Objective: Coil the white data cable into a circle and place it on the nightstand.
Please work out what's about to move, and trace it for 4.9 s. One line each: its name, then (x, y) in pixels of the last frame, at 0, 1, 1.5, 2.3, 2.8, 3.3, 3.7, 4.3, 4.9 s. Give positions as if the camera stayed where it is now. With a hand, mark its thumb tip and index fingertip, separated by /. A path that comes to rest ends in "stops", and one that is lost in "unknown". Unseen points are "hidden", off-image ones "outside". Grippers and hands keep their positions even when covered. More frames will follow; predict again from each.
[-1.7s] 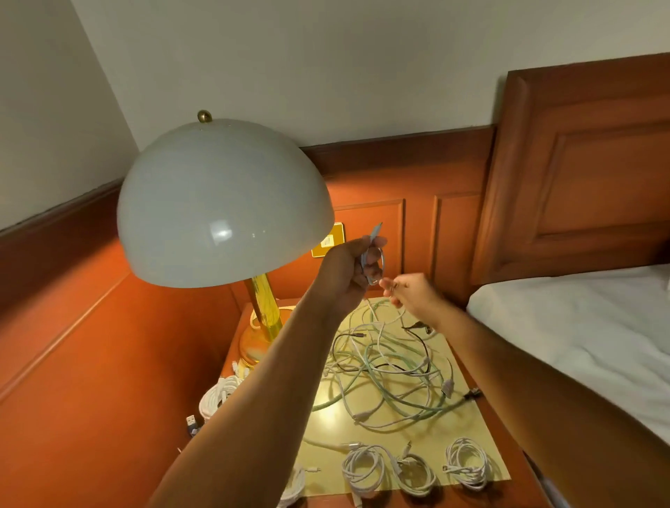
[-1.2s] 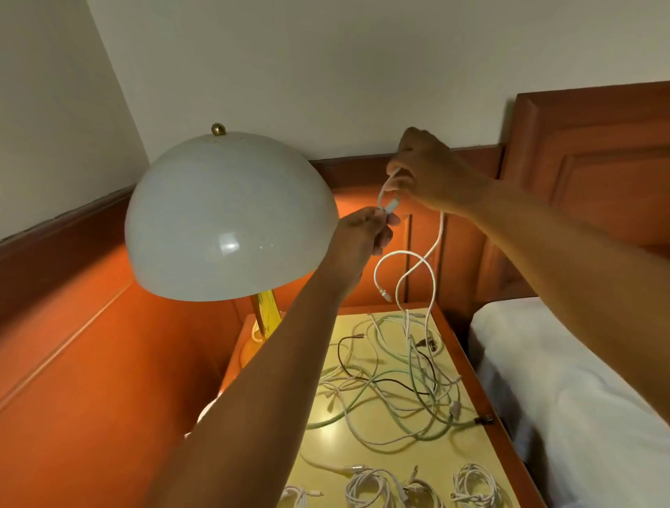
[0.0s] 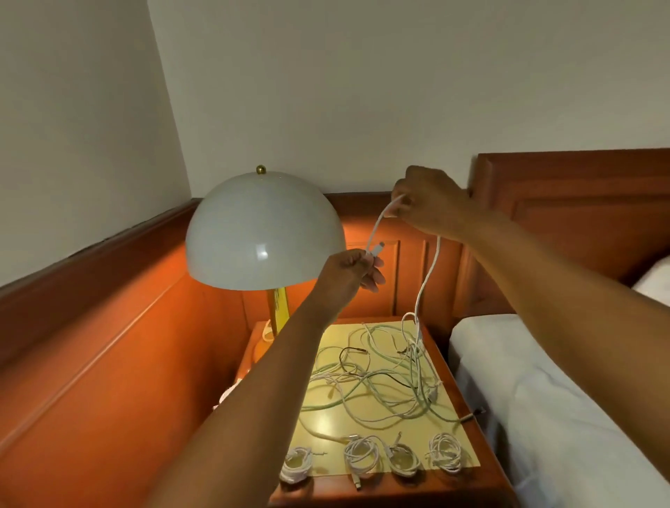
white data cable: (393, 215) (404, 234) (353, 482) outside outside outside (346, 489) (344, 464) (362, 464)
left hand: (368, 255)/(381, 269) (378, 266)/(392, 278) (346, 454)/(364, 451) (326, 488)/(351, 497) (336, 507)/outside (342, 499)/outside (339, 454)/(362, 451) (340, 433)/(363, 444) (364, 446)/(378, 462)
right hand: (384, 205)/(393, 201) (431, 215)/(433, 232) (373, 500)/outside outside (356, 485)/(361, 494) (361, 494)/(357, 505) outside (358, 484)/outside (368, 428)/(373, 436)

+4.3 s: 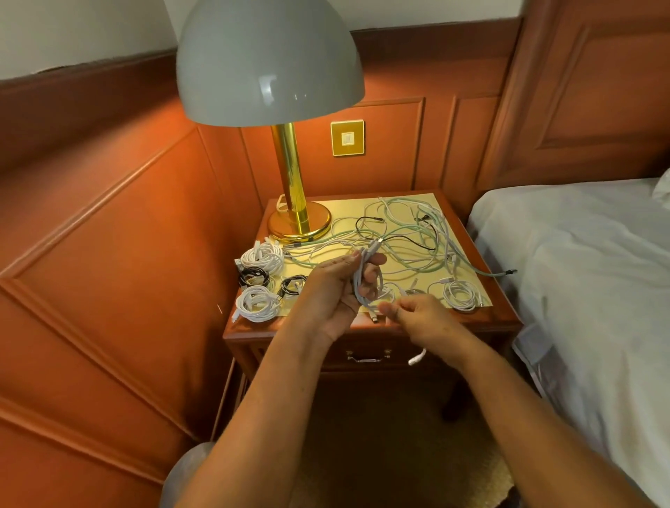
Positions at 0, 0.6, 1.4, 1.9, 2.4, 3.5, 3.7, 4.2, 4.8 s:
white data cable: (363, 283) (381, 284) (369, 305) (361, 316) (370, 307) (356, 317) (356, 315) (377, 342) (384, 347)
left hand: (360, 253)/(383, 260) (383, 270)/(396, 283) (366, 276)/(369, 282) (351, 292)/(354, 295) (357, 302)/(358, 300) (352, 322)/(351, 322) (349, 316)/(354, 319) (374, 343)/(378, 342) (380, 347)/(386, 347)
right hand: (377, 301)/(386, 328) (388, 252)/(392, 262) (387, 312)/(380, 309) (380, 320)/(377, 318) (384, 317)/(388, 312) (398, 335)/(398, 334) (398, 332)/(400, 328) (397, 322)/(402, 317) (392, 336)/(398, 312)

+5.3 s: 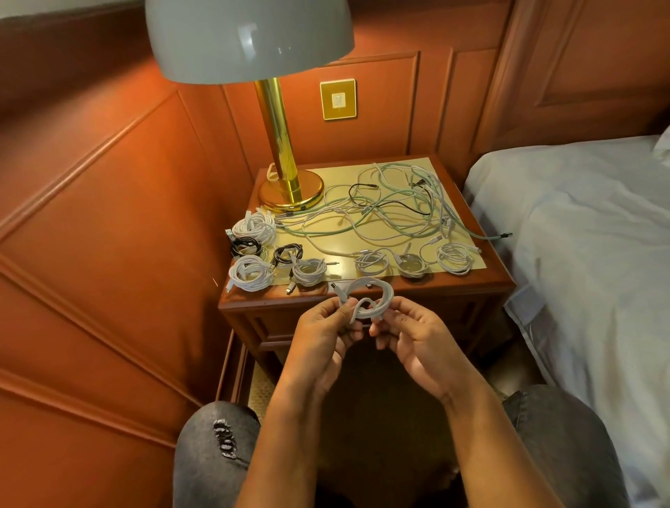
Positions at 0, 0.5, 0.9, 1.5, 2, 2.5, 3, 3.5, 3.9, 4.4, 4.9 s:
white data cable: (367, 299) (363, 295) (369, 301) (373, 304) (371, 301) (352, 289) (368, 248) (370, 257) stops
white data cable: (455, 258) (455, 258) (455, 258) (455, 258) (455, 258) (455, 258) (455, 258) (455, 258) (455, 258) (454, 258) (474, 273)
left hand: (356, 302)/(364, 301) (351, 298)/(355, 300) (358, 303)/(360, 295) (364, 310)/(368, 308) (360, 304)/(364, 304) (341, 289)/(338, 282) (354, 250)/(357, 248) (360, 265)/(362, 266) (359, 265)/(353, 258) (441, 267)/(443, 250) (454, 276)/(462, 288)
right hand: (382, 310)/(366, 306) (416, 291)/(403, 290) (410, 295)/(398, 291) (397, 296)/(390, 283) (407, 289)/(404, 278) (367, 285)/(377, 269) (382, 245)/(383, 241) (385, 247)/(387, 249) (415, 249)/(408, 245) (468, 241)/(483, 250) (490, 272)/(489, 271)

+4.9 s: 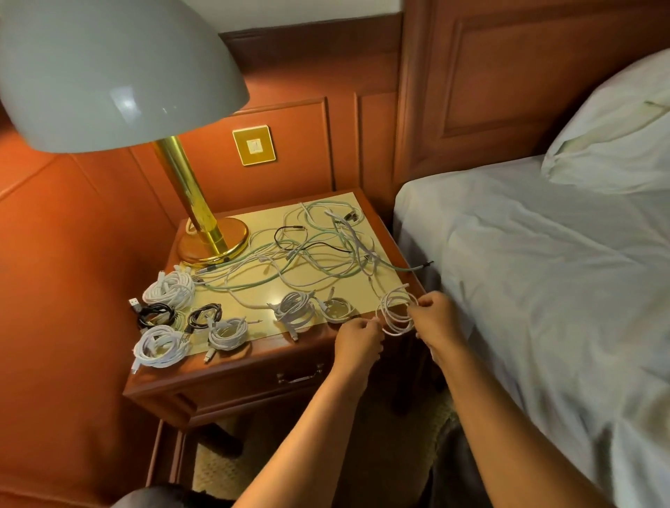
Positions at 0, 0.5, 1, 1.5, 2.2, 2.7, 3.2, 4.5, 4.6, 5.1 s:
white data cable: (397, 311) (382, 371) (317, 404) (269, 372) (291, 429) (302, 378) (273, 368) (302, 367) (293, 370) (316, 376)
left hand: (375, 319)/(385, 330) (338, 363)/(365, 379) (293, 394)/(310, 395) (242, 381)/(244, 369) (259, 368)/(281, 382) (272, 332)/(292, 332) (264, 314)/(288, 320) (301, 386)/(314, 408) (294, 392)/(303, 415) (262, 324)/(276, 317)
right hand: (411, 308)/(409, 308) (393, 374)/(391, 368) (326, 407)/(319, 373) (317, 412)/(310, 412) (303, 370)/(282, 384) (304, 425)/(298, 457) (268, 385)/(261, 394) (303, 271)/(306, 263) (312, 259)/(311, 250) (289, 242)/(292, 251)

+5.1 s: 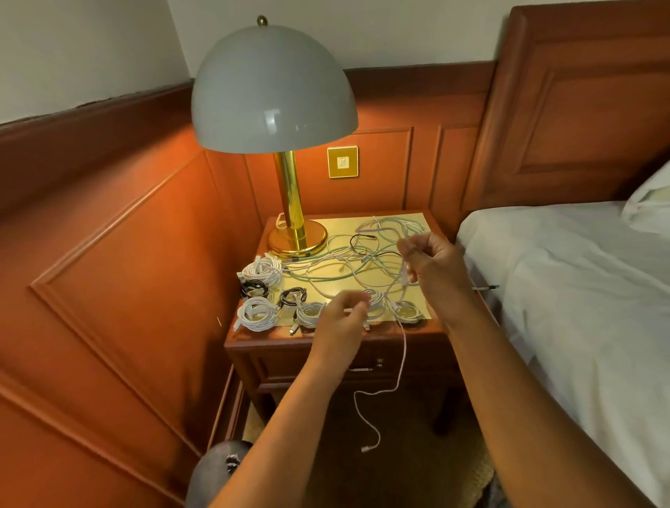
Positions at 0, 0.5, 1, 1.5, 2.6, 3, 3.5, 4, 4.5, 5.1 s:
white data cable: (403, 351) (393, 355) (418, 349) (399, 357) (342, 341) (364, 320) (356, 304) (361, 306) (362, 304) (352, 297)
left hand: (363, 301)/(374, 298) (359, 266)/(374, 278) (358, 268)/(322, 305) (352, 275)/(333, 283) (315, 243)/(331, 244) (333, 268)/(338, 286) (348, 280)/(372, 279) (357, 278)/(376, 285) (359, 291)/(374, 292) (347, 275)/(369, 279)
right hand: (399, 239)/(400, 246) (405, 268)/(396, 272) (414, 286)/(394, 293) (386, 327)/(374, 321) (352, 384)/(349, 394) (377, 309)/(369, 317) (365, 335)/(350, 346) (380, 303)/(369, 310) (369, 320)/(353, 325) (382, 302)/(389, 331)

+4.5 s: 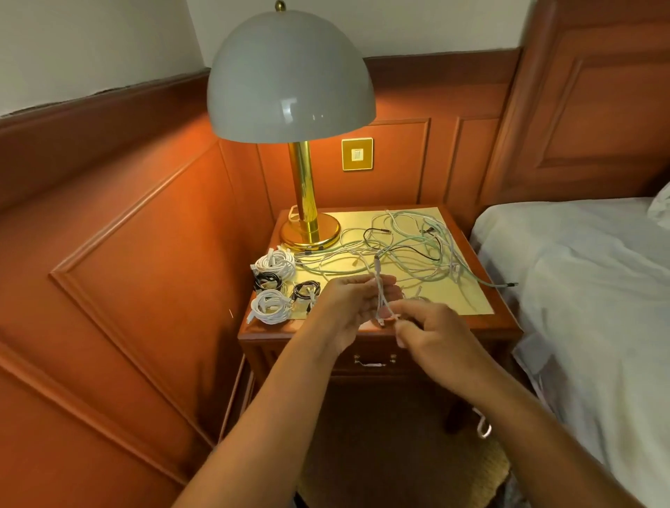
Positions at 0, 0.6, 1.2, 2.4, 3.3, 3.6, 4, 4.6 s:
white data cable: (382, 299) (371, 291) (375, 296) (389, 296) (384, 311) (372, 307) (401, 300) (381, 296)
left hand: (378, 285)/(394, 286) (368, 268)/(391, 272) (368, 286)/(389, 276) (380, 271)/(404, 277) (382, 297)/(404, 297) (376, 281)/(382, 282) (404, 300)/(413, 324) (407, 316)/(410, 323)
right hand: (390, 315)/(374, 320) (401, 297)/(408, 326) (390, 340)/(374, 347) (395, 353)/(377, 361) (397, 342)/(379, 345) (404, 345)/(390, 346) (396, 285)/(384, 287) (384, 297)/(371, 270)

